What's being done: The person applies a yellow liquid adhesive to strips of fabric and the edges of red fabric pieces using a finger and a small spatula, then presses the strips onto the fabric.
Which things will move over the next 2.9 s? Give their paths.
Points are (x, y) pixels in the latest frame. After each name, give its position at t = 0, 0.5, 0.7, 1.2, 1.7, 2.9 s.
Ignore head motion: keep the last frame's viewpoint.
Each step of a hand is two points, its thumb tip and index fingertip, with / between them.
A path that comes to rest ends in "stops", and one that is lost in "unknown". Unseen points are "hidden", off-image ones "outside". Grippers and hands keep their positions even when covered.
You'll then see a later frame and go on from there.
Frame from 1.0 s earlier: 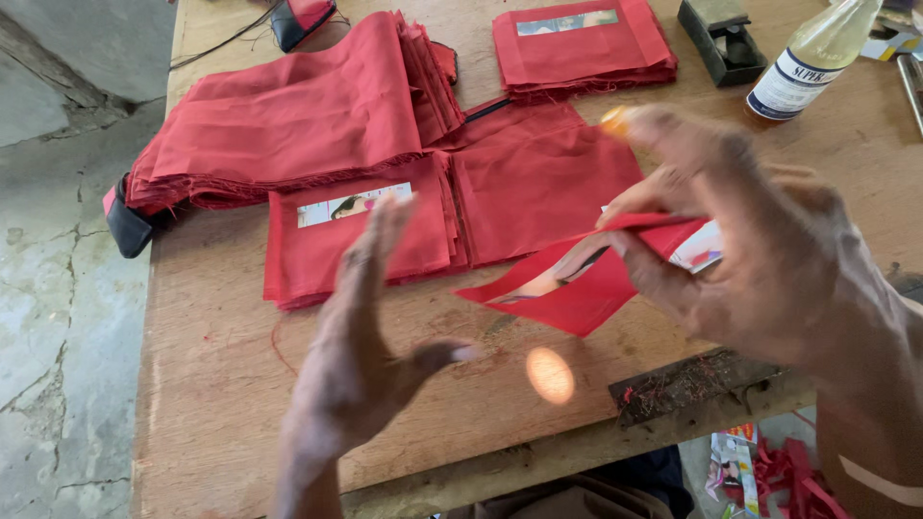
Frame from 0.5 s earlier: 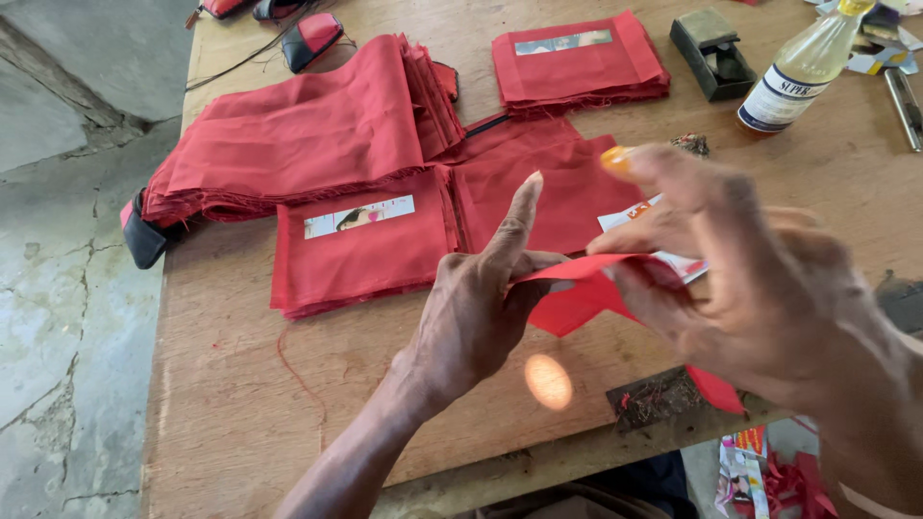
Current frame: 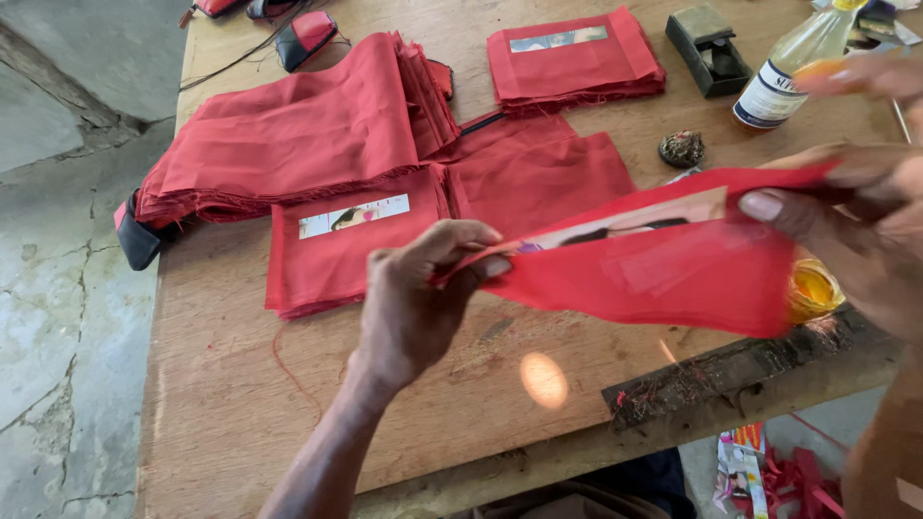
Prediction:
red fabric piece with a printed strip: (649, 259) (570, 272) (520, 265) (396, 300) (315, 225) (360, 234)
left hand: (500, 260)/(495, 223) (512, 286)/(538, 238) (468, 246)/(484, 216) (314, 299)/(313, 267) (248, 202)/(241, 169) (269, 196)/(242, 163)
right hand: (750, 205)/(790, 108) (582, 282)/(556, 143) (573, 240)/(577, 117) (545, 256)/(542, 163) (453, 188)/(457, 80) (446, 233)/(423, 178)

